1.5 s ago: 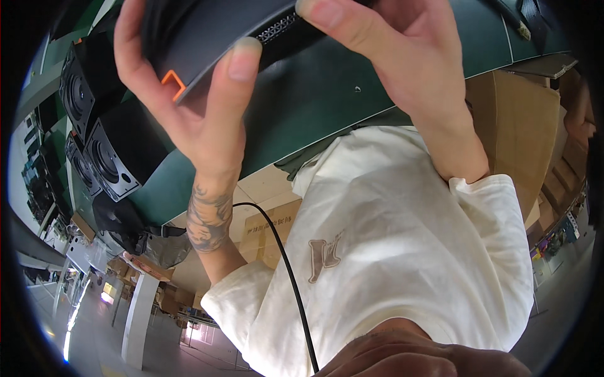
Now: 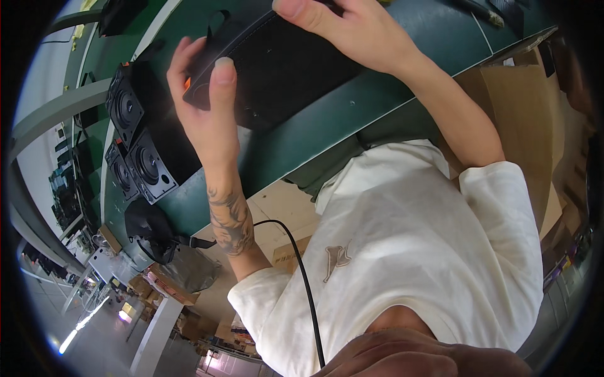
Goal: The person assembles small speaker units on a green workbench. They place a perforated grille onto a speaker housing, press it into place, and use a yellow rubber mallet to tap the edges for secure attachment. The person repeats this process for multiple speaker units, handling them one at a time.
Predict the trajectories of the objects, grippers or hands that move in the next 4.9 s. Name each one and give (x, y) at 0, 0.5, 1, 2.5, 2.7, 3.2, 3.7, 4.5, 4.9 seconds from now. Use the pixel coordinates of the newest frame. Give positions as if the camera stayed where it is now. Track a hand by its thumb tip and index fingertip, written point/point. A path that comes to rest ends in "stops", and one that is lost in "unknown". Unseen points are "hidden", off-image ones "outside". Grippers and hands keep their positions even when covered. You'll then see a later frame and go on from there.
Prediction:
black speaker with perforated grille: (276, 61) (268, 49) (265, 46) (268, 41) (267, 44) (265, 45) (261, 66) (267, 40) (269, 43)
yellow and black rubber mallet: (469, 8) outside (402, 18) outside outside outside (254, 57) (235, 8) outside
left hand: (224, 60)/(195, 44) (204, 39)/(201, 30) (204, 36)/(206, 28) (207, 35)/(201, 29) (206, 36)/(200, 30) (204, 38)/(198, 31) (202, 29)/(200, 26) (198, 40)/(194, 28) (213, 40)/(200, 27)
right hand: (279, 8)/outside outside outside outside outside outside (316, 40)/(285, 23) outside outside

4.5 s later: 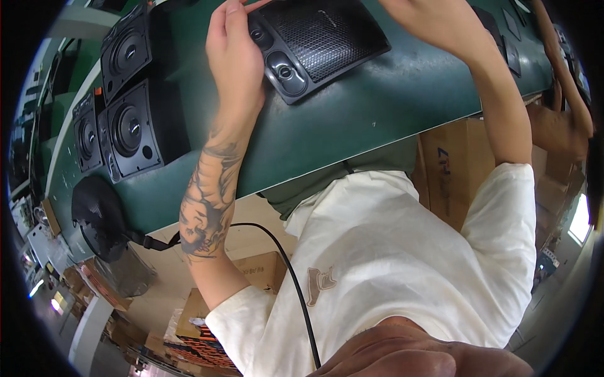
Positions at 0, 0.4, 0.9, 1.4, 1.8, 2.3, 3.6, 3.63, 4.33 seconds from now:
black speaker with perforated grille: (316, 40) (317, 44) (305, 50) (298, 50) (281, 48) (345, 37) (344, 44) (345, 43) (333, 40)
yellow and black rubber mallet: outside outside outside (436, 10) (454, 43) (442, 54) (507, 94) (510, 95) (444, 53)
left hand: (256, 7)/outside (273, 14)/outside (262, 17)/(248, 4) (254, 18)/(245, 4) (240, 18)/(238, 6) (341, 64)/outside (347, 63)/(354, 15) (348, 63)/(356, 13) (336, 88)/(331, 3)
right hand: outside outside outside (453, 37)/(447, 29) (442, 59)/(440, 45) (437, 69)/(437, 57) (458, 55)/(459, 38) (462, 53)/(463, 36) (433, 57)/(436, 48)

